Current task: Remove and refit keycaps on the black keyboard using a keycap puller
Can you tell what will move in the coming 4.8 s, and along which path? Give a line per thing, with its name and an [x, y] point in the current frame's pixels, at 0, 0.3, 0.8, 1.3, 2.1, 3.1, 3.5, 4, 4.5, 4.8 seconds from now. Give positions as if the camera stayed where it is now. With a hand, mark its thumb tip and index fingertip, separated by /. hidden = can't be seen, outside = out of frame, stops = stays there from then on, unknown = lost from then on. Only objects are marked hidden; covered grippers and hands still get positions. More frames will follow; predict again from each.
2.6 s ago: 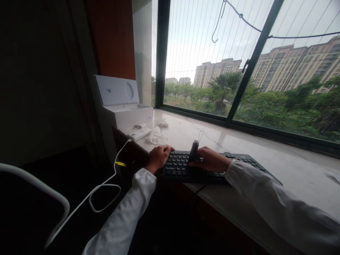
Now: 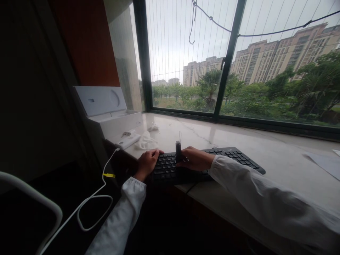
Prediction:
black keyboard: [205, 166] [206, 166] [206, 166] [201, 166] [206, 167] [216, 166] [212, 166] stops
black keycap puller with wire loop: [178, 154] [179, 154] [181, 154] [190, 137] [221, 152] [212, 170] [208, 172] [206, 171] stops
left hand: [159, 151]/[163, 153] [159, 150]/[163, 153] [159, 151]/[163, 153] [158, 151]/[162, 154] [178, 163]/[177, 164] [180, 166]/[179, 165] [180, 168]/[181, 152] [180, 168]/[179, 158] stops
right hand: [178, 166]/[180, 164] [178, 166]/[181, 164] [179, 167]/[182, 165] [183, 149]/[186, 149] [208, 152]/[209, 152] [201, 167]/[202, 162] [197, 176]/[197, 165] stops

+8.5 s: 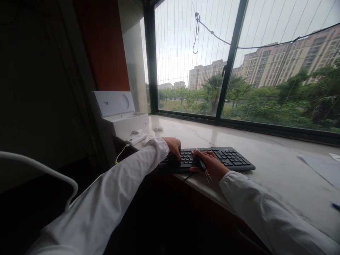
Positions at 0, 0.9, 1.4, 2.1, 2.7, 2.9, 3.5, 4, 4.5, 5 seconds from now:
black keyboard: [205, 159] [205, 160] [205, 159] [206, 160] [197, 158] [195, 157] [193, 157] [193, 157] [193, 157] [196, 161]
black keycap puller with wire loop: [201, 164] [201, 163] [201, 164] [201, 165] [190, 174] [189, 175] [192, 168] [196, 165] [197, 166] [201, 157]
left hand: [181, 162]/[178, 154] [181, 162]/[178, 155] [178, 155]/[180, 153] [172, 155]/[175, 151] [162, 171]/[157, 161] [163, 172]/[156, 161] [164, 173]/[157, 163] [164, 168]/[156, 164] [163, 171]/[150, 165] [163, 171]/[153, 164]
right hand: [191, 169]/[194, 159] [194, 167]/[194, 160] [193, 168]/[195, 160] [192, 168]/[194, 160] [178, 175]/[182, 167] [178, 174]/[182, 166] [181, 167]/[184, 160] [185, 165]/[190, 158] [186, 165]/[190, 160] [192, 155]/[194, 151]

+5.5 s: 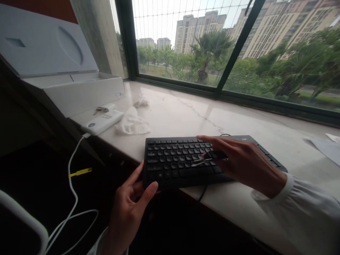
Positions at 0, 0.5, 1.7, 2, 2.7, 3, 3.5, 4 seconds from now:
black keyboard: [211, 161] [202, 159] [197, 159] stops
black keycap puller with wire loop: [218, 155] [187, 141] [187, 136] [184, 132] stops
left hand: [156, 182]/[144, 160] [151, 170]/[143, 154] [151, 169]/[142, 155] [151, 171]/[142, 155] [150, 171]/[142, 156] [151, 171]/[142, 157] [150, 171]/[141, 157] [151, 168]/[142, 157]
right hand: [209, 156]/[198, 139] [184, 147]/[177, 147] [182, 148]/[178, 150] [178, 145]/[176, 150] [176, 145]/[179, 149] [177, 146]/[177, 150] [177, 145]/[178, 151] [179, 145]/[178, 151]

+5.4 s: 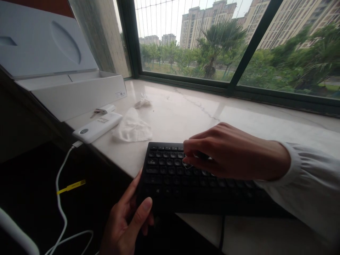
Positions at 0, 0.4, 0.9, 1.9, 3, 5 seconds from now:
black keyboard: [219, 183] [221, 183] [222, 182] [225, 181] [226, 180] [229, 177]
black keycap puller with wire loop: [201, 154] [221, 146] [221, 143] [220, 145] [220, 141] hidden
right hand: [190, 157]/[197, 160] [193, 161]/[200, 164] [202, 163]/[205, 171] [196, 162]/[199, 170] [199, 161]/[199, 171] [188, 167]/[195, 181]

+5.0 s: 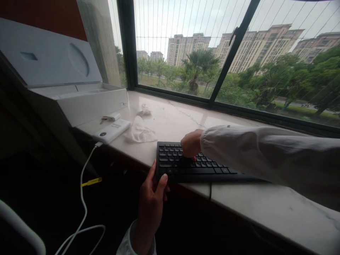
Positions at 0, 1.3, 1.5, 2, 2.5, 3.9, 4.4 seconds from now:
black keyboard: [212, 165] [214, 164] [214, 164] [215, 158] stops
black keycap puller with wire loop: hidden hidden hidden [201, 185] [207, 205] [227, 230] [250, 229]
left hand: [166, 173]/[157, 160] [165, 172]/[156, 159] [165, 173]/[156, 159] [168, 186]/[157, 169] [183, 214]/[180, 209] outside/[204, 254] outside
right hand: [188, 154]/[194, 160] [189, 151]/[192, 150] [187, 152]/[194, 153] [202, 186]/[199, 194] [205, 235]/[196, 212] outside/[227, 245] [245, 243]/[222, 225]

